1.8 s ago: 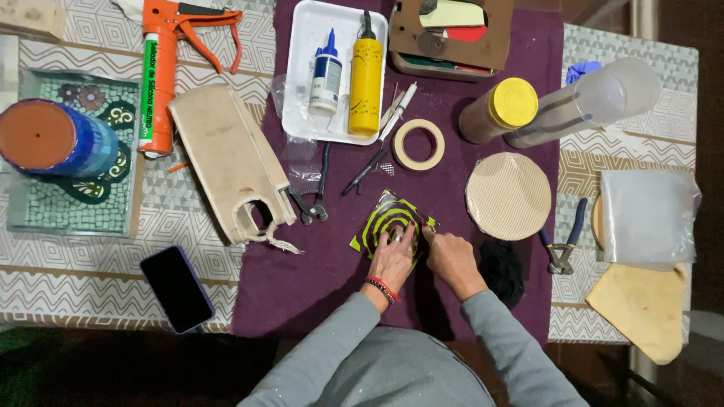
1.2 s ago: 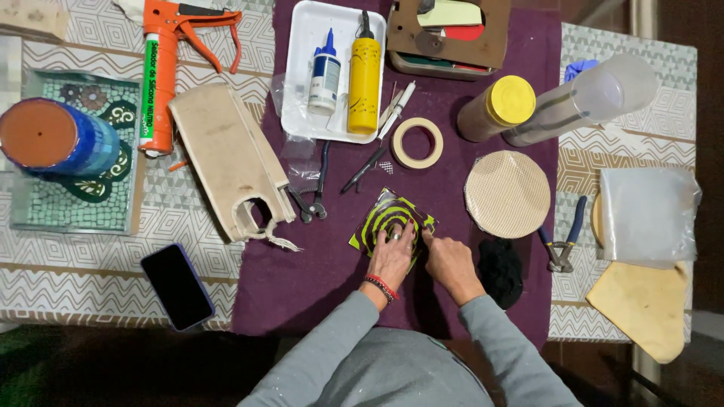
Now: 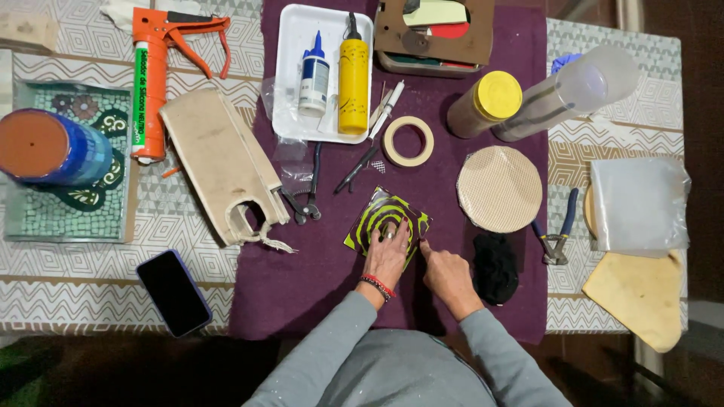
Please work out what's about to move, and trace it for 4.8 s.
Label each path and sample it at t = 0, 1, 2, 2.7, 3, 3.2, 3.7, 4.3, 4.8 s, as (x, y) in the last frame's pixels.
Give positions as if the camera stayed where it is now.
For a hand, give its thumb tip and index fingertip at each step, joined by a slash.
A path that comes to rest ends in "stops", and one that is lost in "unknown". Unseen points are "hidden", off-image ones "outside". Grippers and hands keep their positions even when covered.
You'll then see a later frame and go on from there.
slim craft knife: (423, 241) (443, 235) (444, 208) (420, 214) stops
left hand: (405, 252)/(408, 232) (354, 245)/(354, 208) (383, 281)/(352, 253) (393, 262)/(403, 242) (387, 259)/(397, 238) stops
right hand: (435, 266)/(423, 242) (440, 245)/(433, 248) (447, 224)/(445, 209) (431, 233)/(418, 222) (426, 234)/(414, 225) (427, 234)/(417, 225) (425, 232)/(414, 223) (425, 233)/(413, 222) (426, 234)/(418, 230)

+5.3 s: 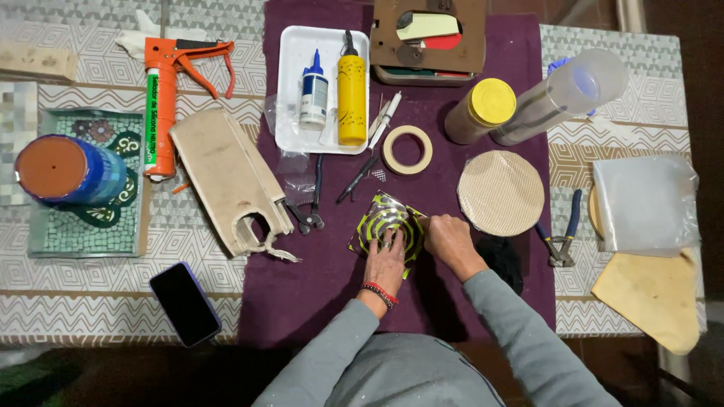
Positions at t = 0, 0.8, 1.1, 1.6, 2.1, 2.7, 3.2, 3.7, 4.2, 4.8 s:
slim craft knife: (420, 220) (422, 224) (424, 227) (425, 232) (428, 236) (429, 241) (429, 242) (429, 244) (456, 232) (443, 237)
left hand: (393, 264)/(402, 243) (391, 265)/(403, 242) (393, 263)/(405, 240) (393, 263)/(405, 240) (395, 264)/(406, 239) (392, 261)/(402, 239) (390, 261)/(402, 239) (393, 263)/(402, 241) (385, 255)/(398, 234) (361, 269)/(354, 225)
right hand: (431, 234)/(429, 232) (434, 237)/(422, 231) (437, 240)/(424, 233) (438, 244)/(428, 241) (441, 249)/(433, 246) (444, 258)/(434, 253) (444, 259)/(433, 254) (444, 261)/(433, 252) (460, 251)/(451, 258) (448, 252)/(437, 257)

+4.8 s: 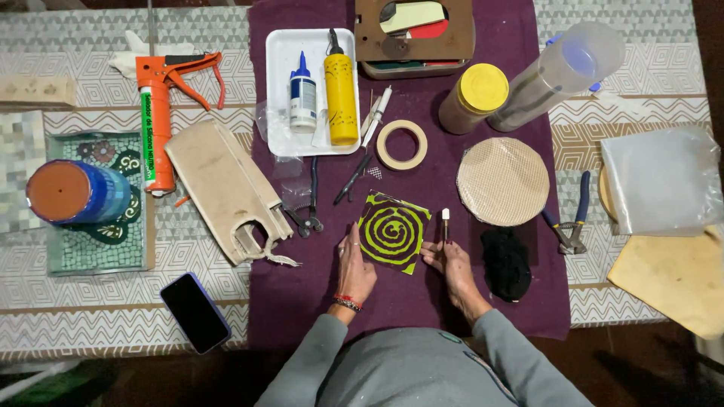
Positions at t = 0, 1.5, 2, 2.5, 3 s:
slim craft knife: (445, 228) (420, 219) stops
left hand: (363, 265)/(354, 223) (391, 250)/(400, 234) (395, 250)/(403, 234) (395, 251)/(401, 237) (397, 251)/(400, 242)
right hand: (450, 243)/(439, 249) (430, 234)/(424, 225) (426, 233)/(421, 229) stops

